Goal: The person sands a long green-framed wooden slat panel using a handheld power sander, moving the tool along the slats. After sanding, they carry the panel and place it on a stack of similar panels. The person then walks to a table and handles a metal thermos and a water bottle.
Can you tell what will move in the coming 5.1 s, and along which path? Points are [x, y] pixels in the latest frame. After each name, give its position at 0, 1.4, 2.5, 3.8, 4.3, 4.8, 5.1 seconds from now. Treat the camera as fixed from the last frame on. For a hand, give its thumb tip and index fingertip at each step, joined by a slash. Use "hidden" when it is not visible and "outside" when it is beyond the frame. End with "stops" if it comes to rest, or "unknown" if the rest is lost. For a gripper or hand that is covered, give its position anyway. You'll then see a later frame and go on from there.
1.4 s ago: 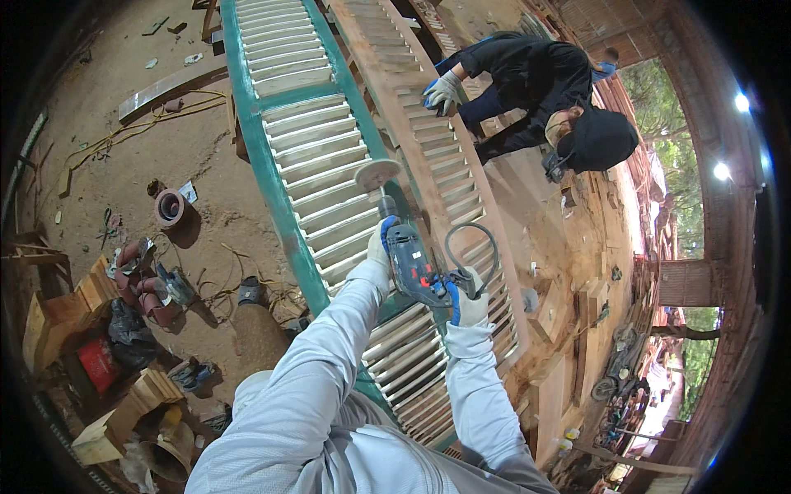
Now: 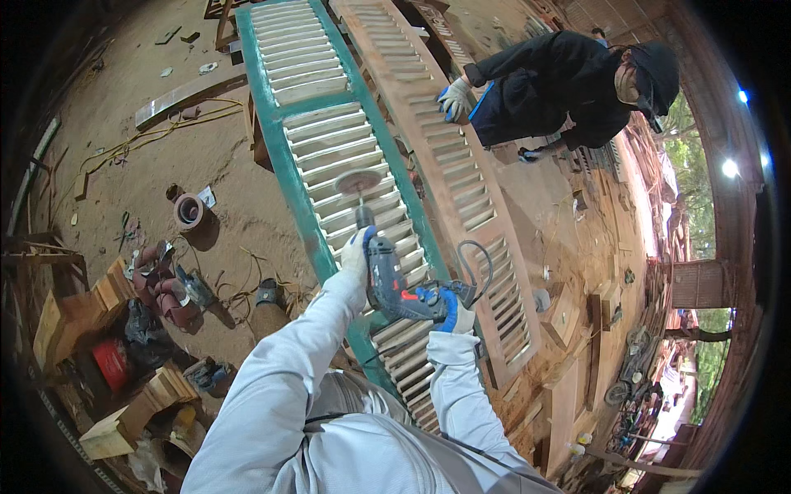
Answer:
blue-grey power drill with sanding disc: [386, 274] [401, 259] [373, 261] [399, 240] [371, 256] [391, 246] [404, 230]
left hand: [366, 228]/[372, 234] [378, 216]/[385, 223] [344, 219]/[353, 222] [377, 199]/[384, 206] [344, 214]/[352, 220] [368, 205]/[375, 212] [374, 193]/[388, 199]
right hand: [441, 291]/[440, 287] [449, 266]/[444, 269] [426, 274]/[429, 267] [455, 236]/[448, 239] [430, 249]/[424, 253] [447, 240]/[438, 248] [447, 228]/[445, 227]

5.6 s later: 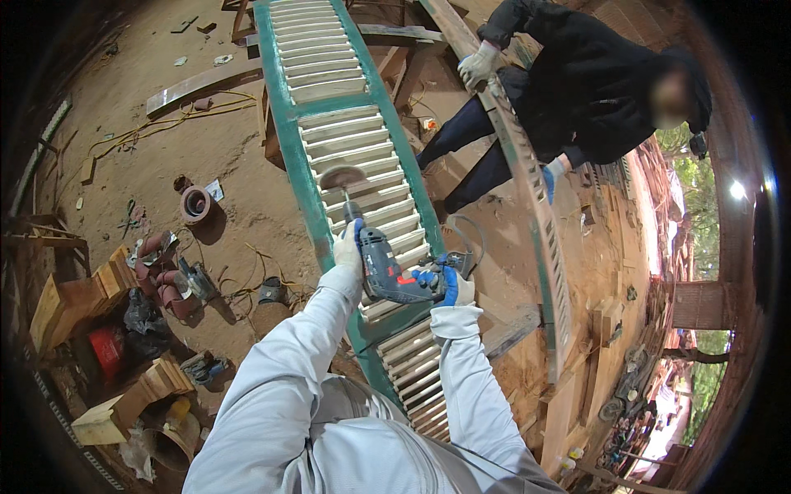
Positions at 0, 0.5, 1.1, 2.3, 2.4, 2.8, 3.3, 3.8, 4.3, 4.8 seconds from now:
blue-grey power drill with sanding disc: [378, 263] [353, 290] [399, 273] [391, 207] [390, 192] [372, 168] [344, 181] [358, 196] [372, 183] [372, 212]
left hand: [356, 218]/[364, 225] [326, 241]/[335, 245] [385, 226]/[387, 237] [396, 161]/[390, 177] [390, 146]/[386, 161] [364, 125]/[366, 141] [323, 144]/[333, 157] [340, 158]/[350, 169] [361, 139]/[365, 155] [356, 166]/[362, 179]
right hand: [439, 266]/[438, 262] [421, 300]/[421, 291] [456, 287]/[455, 282] [445, 231]/[442, 234] [445, 213]/[441, 215] [430, 178]/[427, 180] [408, 178]/[407, 178] [429, 199]/[428, 198] [433, 194]/[429, 195] [439, 226]/[438, 225]

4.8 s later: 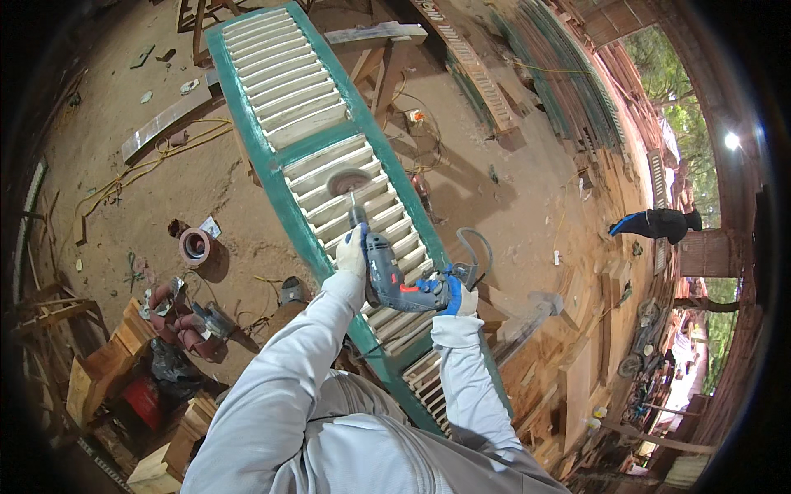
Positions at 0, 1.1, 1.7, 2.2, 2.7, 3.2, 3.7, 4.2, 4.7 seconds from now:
blue-grey power drill with sanding disc: [382, 269] [395, 258] [370, 290] [368, 293] [379, 296] [378, 299] [414, 297] [415, 266] [398, 283]
left hand: [358, 222]/[365, 232] [377, 205]/[381, 216] [342, 240]/[351, 245] [335, 246]/[345, 249] [346, 255]/[357, 260] [349, 260]/[358, 268] [389, 254]/[397, 260] [386, 223]/[398, 228] [366, 241]/[378, 245]
right hand: [450, 276]/[448, 273] [454, 266]/[451, 265] [440, 291]/[441, 286] [436, 295]/[436, 289] [444, 294]/[444, 289] [443, 298]/[444, 292] [472, 291]/[475, 285] [473, 274]/[470, 269] [460, 281]/[456, 277]

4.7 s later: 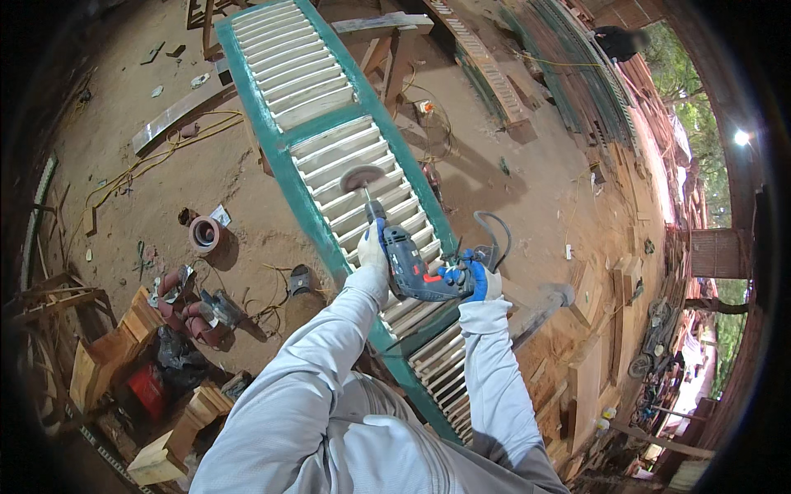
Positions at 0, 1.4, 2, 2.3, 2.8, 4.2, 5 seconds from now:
blue-grey power drill with sanding disc: [405, 262] [396, 289] [428, 266] [433, 259] [435, 259] [418, 294] [363, 361]
left hand: [374, 219]/[386, 225] [369, 253]/[383, 255] [398, 229]/[412, 233] [403, 223]/[416, 227] [407, 220]/[419, 223] [400, 245]/[407, 252] [355, 310]/[361, 314]
right hand: [467, 259]/[463, 256] [442, 306]/[440, 298] [474, 277]/[473, 271] [478, 278]/[476, 271] [481, 282]/[480, 276] [465, 317]/[469, 308] [412, 396]/[411, 392]

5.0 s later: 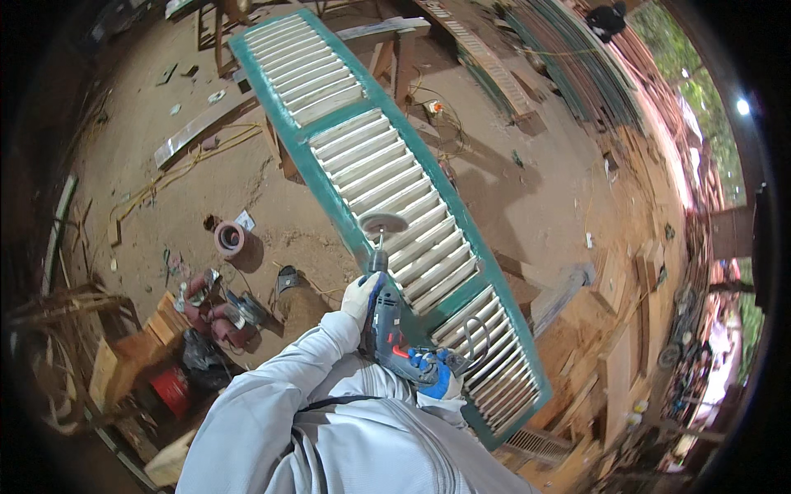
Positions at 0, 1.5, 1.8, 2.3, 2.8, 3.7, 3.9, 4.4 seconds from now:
blue-grey power drill with sanding disc: [387, 324] [328, 148] [355, 168] [309, 151] [254, 188] [292, 274] [312, 299] [370, 371]
left hand: [377, 274]/[383, 280] [358, 120]/[355, 137] [375, 130]/[371, 144] [324, 113]/[326, 126] [268, 154]/[271, 170] [323, 237]/[321, 245] [342, 263]/[339, 267] [404, 343]/[397, 346]
right hand: [436, 358]/[436, 354] [363, 180]/[370, 183] [382, 193]/[388, 196] [344, 176]/[350, 177] [270, 227]/[292, 220] [277, 329]/[286, 321] [297, 353]/[308, 345] [355, 414]/[367, 401]

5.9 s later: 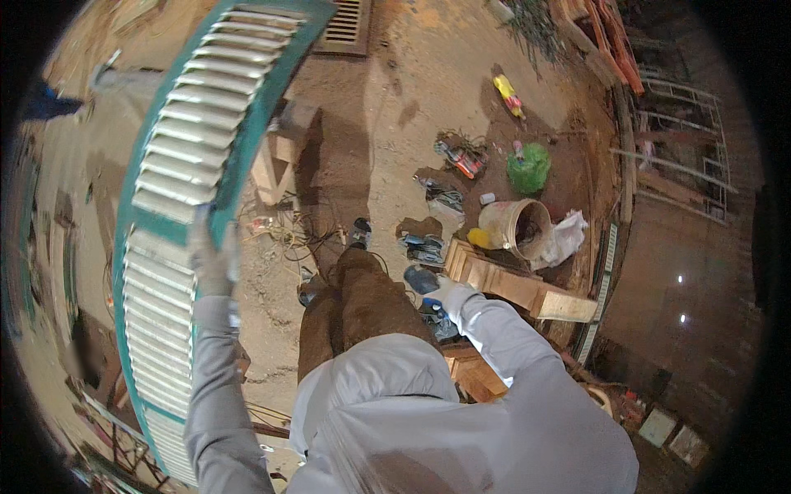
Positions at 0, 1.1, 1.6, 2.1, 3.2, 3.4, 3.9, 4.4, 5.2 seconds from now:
green-framed panel with white slats: [158, 327] [150, 306] [164, 317] [186, 309] [185, 300] [171, 294] [130, 279] [91, 279] [48, 197]
left hand: [229, 224]/[208, 205] [223, 174]/[198, 146] [199, 198]/[182, 182] [206, 416]/[207, 406] [190, 417]/[185, 409] [162, 432]/[157, 423] [136, 463]/[130, 447] [102, 418]/[106, 404] [44, 253]/[56, 244]
right hand: [421, 300]/[428, 294] [309, 186]/[309, 182] [266, 257]/[276, 249] [103, 307]/[90, 290] [112, 296]/[119, 285] [95, 286]/[102, 275] [51, 263]/[60, 251] [36, 194]/[47, 197] unknown

